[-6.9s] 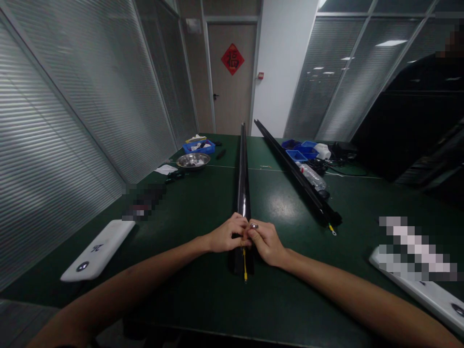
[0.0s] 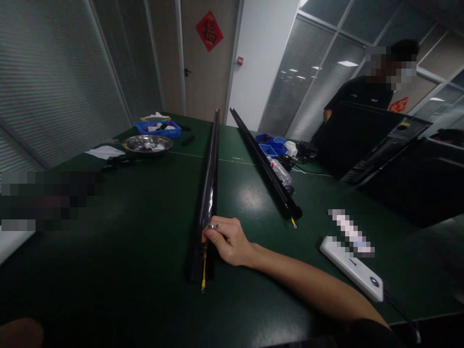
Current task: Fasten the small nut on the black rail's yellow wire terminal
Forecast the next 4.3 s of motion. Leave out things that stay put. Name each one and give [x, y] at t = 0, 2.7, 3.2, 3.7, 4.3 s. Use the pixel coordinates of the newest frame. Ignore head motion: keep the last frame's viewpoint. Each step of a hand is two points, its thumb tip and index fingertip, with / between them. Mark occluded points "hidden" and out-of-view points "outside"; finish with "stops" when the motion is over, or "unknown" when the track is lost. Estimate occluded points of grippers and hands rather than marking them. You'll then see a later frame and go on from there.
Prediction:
small metal nut: hidden hidden hidden [206, 223] [206, 233]

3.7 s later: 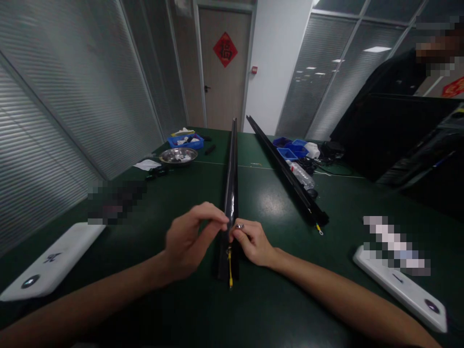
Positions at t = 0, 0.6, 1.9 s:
small metal nut: [229, 224] [230, 237] [231, 239]
left hand: [149, 223]/[152, 219] [167, 247]/[165, 246] [167, 245]/[166, 246]

